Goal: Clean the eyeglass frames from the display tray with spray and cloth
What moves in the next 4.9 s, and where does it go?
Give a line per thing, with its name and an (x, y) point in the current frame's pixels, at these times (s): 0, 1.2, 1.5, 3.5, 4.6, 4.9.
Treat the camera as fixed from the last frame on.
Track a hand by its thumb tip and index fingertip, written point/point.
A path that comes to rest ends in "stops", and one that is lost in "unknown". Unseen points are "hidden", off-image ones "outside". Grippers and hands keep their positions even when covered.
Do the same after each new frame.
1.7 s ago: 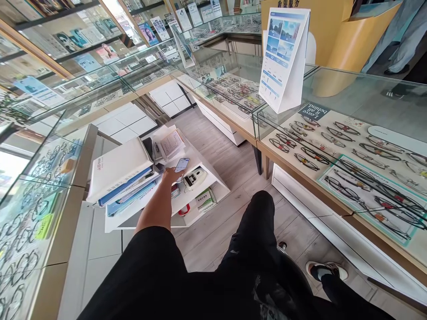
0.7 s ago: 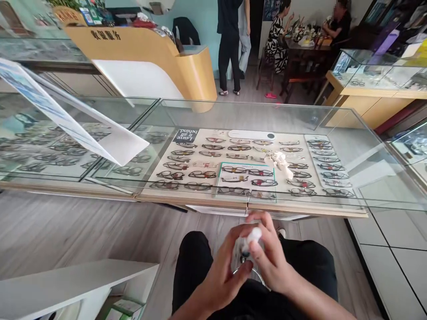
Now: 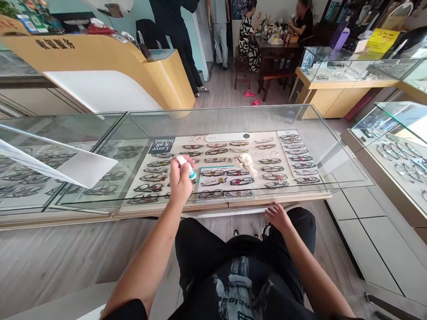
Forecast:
white spray bottle with blue label: (187, 169) (186, 169) (185, 169) (203, 168) stops
white drawer with wooden front: (277, 201) (281, 221) stops
left hand: (187, 165)/(189, 162) (182, 163)/(184, 164) (180, 163)/(182, 165) (183, 172)/(183, 173) (195, 175)/(178, 170) (186, 175)/(167, 174)

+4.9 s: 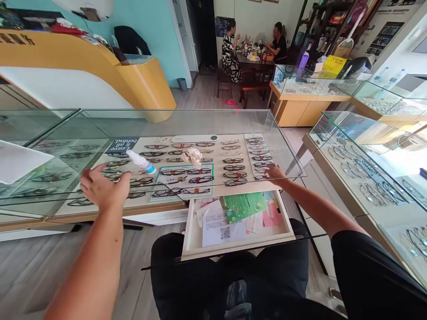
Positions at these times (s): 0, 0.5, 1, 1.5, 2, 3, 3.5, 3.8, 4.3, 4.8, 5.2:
black eyeglass frames with red tag: (267, 175) (264, 177) (261, 190) (257, 214) (242, 169) (244, 169) (256, 170) stops

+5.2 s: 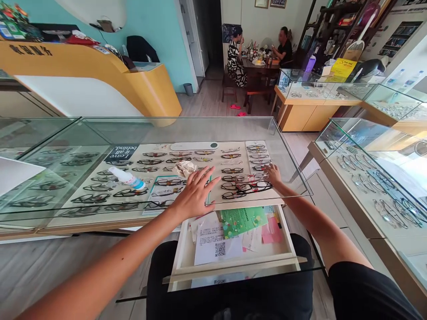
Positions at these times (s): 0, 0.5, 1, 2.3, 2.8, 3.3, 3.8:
bunch of dark eyeglass frames: (262, 167) (260, 171) hidden (243, 169) (245, 168) (248, 167) (249, 166)
right hand: (265, 176)/(263, 174) (259, 174)/(260, 168) (250, 195)/(250, 188) (251, 169)/(250, 168) (251, 168)/(250, 166) (250, 159)/(246, 158) (250, 158)/(245, 154)

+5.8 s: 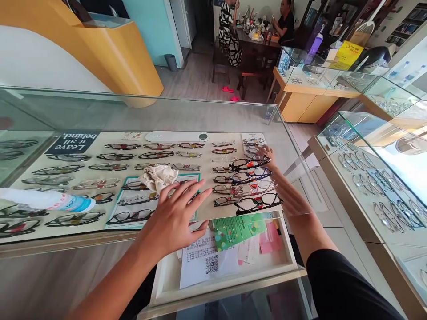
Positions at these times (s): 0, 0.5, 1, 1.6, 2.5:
thin-rimmed eyeglass frames: (257, 154) (247, 180) (231, 221) (248, 147) (245, 146)

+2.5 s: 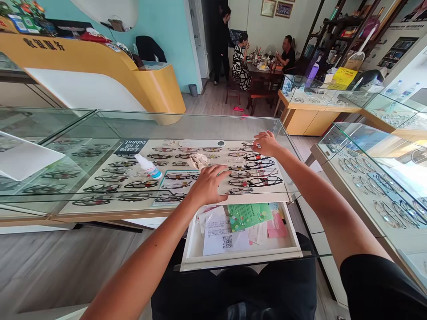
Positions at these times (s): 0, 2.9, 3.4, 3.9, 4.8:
dark eyeglass frames with yellow tag: hidden hidden hidden (229, 200) (253, 131)
left hand: (226, 194)/(231, 173) (215, 196)/(215, 186) (217, 193)/(217, 184) (212, 199)/(219, 182) (214, 199)/(219, 183)

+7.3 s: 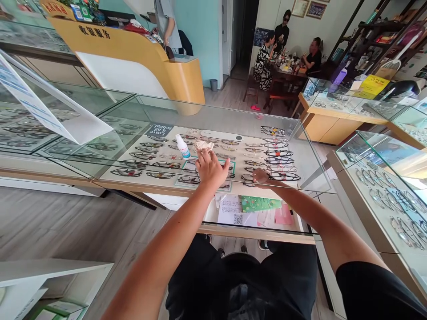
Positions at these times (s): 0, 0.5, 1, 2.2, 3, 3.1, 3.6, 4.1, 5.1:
black eyeglass frames with red tag: (284, 177) (284, 177) (284, 177) (284, 177) (284, 177) (284, 177) (284, 177) (281, 172) (278, 169)
left hand: (227, 159)/(212, 150) (227, 159)/(214, 152) (224, 160)/(215, 153) (217, 161)/(216, 154) stops

